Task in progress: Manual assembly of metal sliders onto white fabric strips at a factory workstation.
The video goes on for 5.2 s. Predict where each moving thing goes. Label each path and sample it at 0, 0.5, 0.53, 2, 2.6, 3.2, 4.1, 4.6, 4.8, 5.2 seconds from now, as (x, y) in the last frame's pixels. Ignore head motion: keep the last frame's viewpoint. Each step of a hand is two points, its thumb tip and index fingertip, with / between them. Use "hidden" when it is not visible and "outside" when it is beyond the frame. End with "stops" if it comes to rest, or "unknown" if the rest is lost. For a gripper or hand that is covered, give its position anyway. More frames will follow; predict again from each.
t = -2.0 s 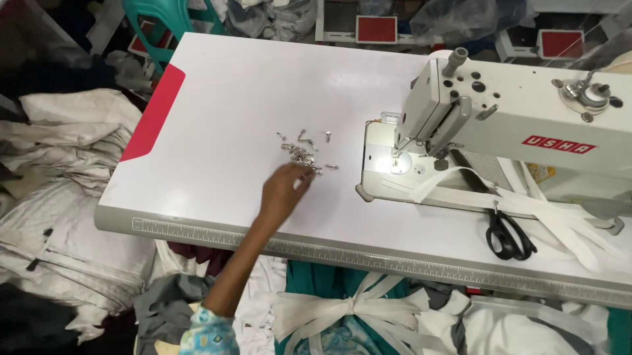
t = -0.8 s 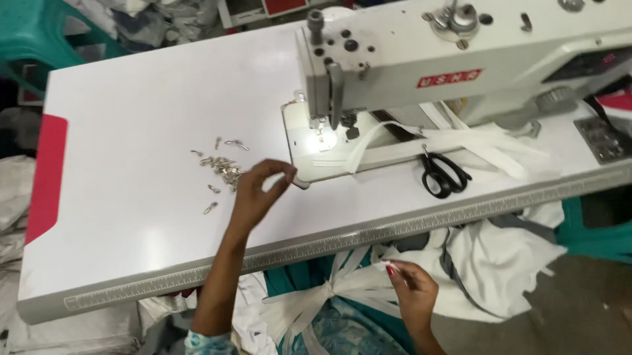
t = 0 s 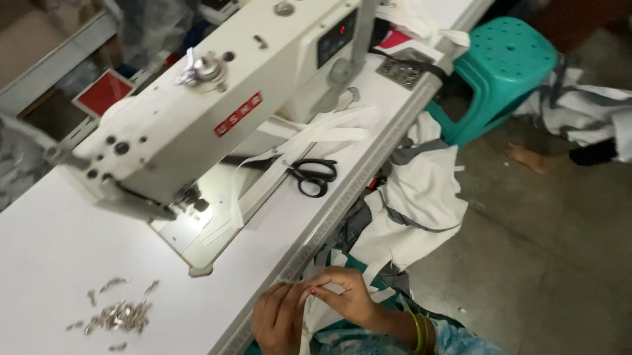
white zipper strip: (316, 310) (315, 315) (315, 315) (310, 326) (314, 280) (327, 298) (335, 301) (338, 303) (337, 302) (333, 290)
metal zipper slider: hidden hidden hidden hidden (327, 255) (332, 263) (337, 271) (338, 274) (338, 272) (346, 273)
left hand: (310, 290)/(302, 284) (302, 300)/(299, 294) (302, 301)/(300, 295) (299, 314)/(293, 310) (323, 288)/(307, 275) (325, 273)/(318, 275) (331, 279)/(324, 276) (333, 279)/(327, 278) (333, 277)/(327, 274) (333, 277)/(322, 260)
right hand: (317, 287)/(313, 283) (313, 297)/(308, 293) (313, 297)/(308, 293) (309, 309)/(310, 306) (338, 248)/(325, 243) (341, 253)/(335, 252) (343, 259)/(337, 260) (342, 262)/(341, 266) (342, 262)/(339, 264) (351, 249)/(355, 263)

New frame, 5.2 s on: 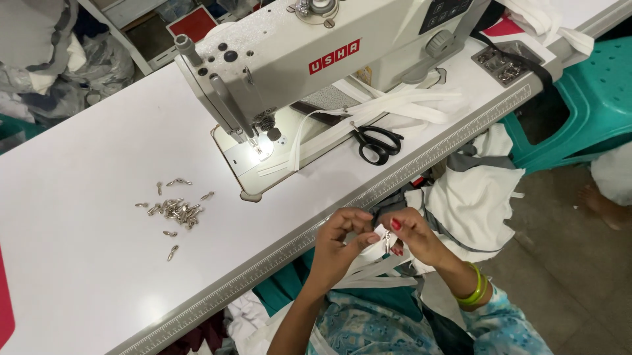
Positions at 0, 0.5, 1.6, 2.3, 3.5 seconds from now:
white zipper strip: (369, 250) (370, 254) (352, 264) (364, 262) (429, 100)
metal zipper slider: (387, 240) hidden (344, 265) (358, 250) (327, 171)
left hand: (375, 238)/(369, 219) (366, 254)/(358, 254) (332, 271)/(337, 281) (360, 254)/(354, 266) (323, 186)/(321, 188)
right hand: (399, 219)/(396, 235) (376, 236)/(393, 254) (349, 273)/(346, 250) (366, 253)/(367, 251) (542, 32)/(539, 27)

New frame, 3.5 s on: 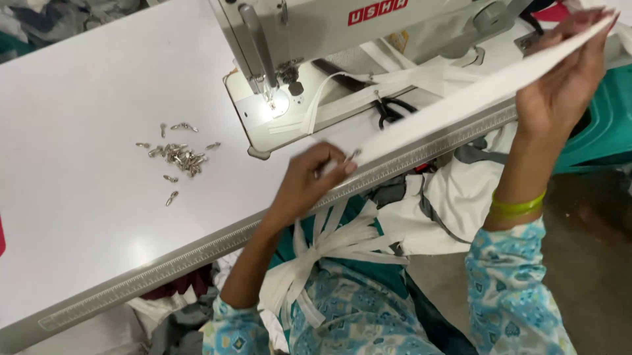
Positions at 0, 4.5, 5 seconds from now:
white zipper strip: hidden (252, 273) (248, 251)
left hand: (348, 170)/(344, 172) (267, 293)/(264, 286) (281, 274)/(272, 267)

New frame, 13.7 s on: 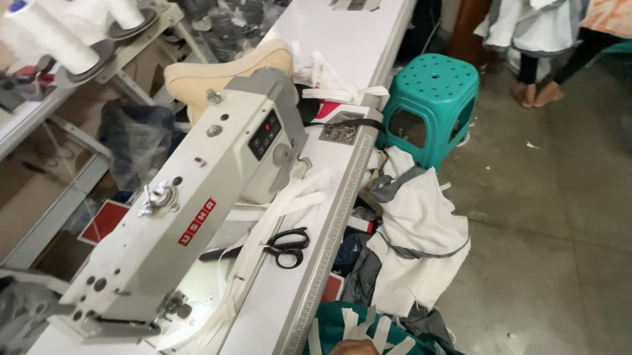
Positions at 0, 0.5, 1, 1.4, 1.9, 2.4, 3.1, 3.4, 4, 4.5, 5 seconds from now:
metal zipper slider: hidden hidden outside (312, 339) (311, 339) (309, 338) (311, 339) (310, 334) (308, 331) (311, 333) (317, 333)

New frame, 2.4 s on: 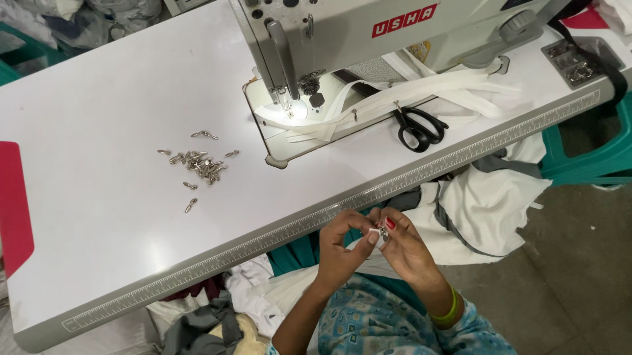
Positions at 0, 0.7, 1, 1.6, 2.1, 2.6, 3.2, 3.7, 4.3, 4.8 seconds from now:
white zipper strip: (373, 258) (374, 258) (373, 256) (374, 254) (377, 256) (378, 256) (382, 257) (385, 238) (390, 250) (393, 250)
metal zipper slider: (383, 233) (384, 235) (384, 230) (384, 227) (386, 230) (389, 234) (391, 237) (393, 231) (392, 245) (395, 261)
left hand: (376, 234)/(370, 232) (380, 236)/(373, 235) (379, 232)/(373, 231) (379, 231)/(376, 225) (387, 238)/(383, 227) (381, 235)/(378, 230) (386, 236)/(379, 236) (384, 226)/(385, 224) (388, 238)/(381, 225) (391, 271)/(381, 271)
right hand: (391, 223)/(384, 224) (389, 225)/(388, 230) (391, 221)/(389, 227) (391, 220)/(390, 223) (394, 228)/(385, 228) (395, 225)/(393, 233) (396, 230)/(394, 238) (407, 217)/(398, 222) (397, 226)/(402, 244) (407, 263)/(423, 273)

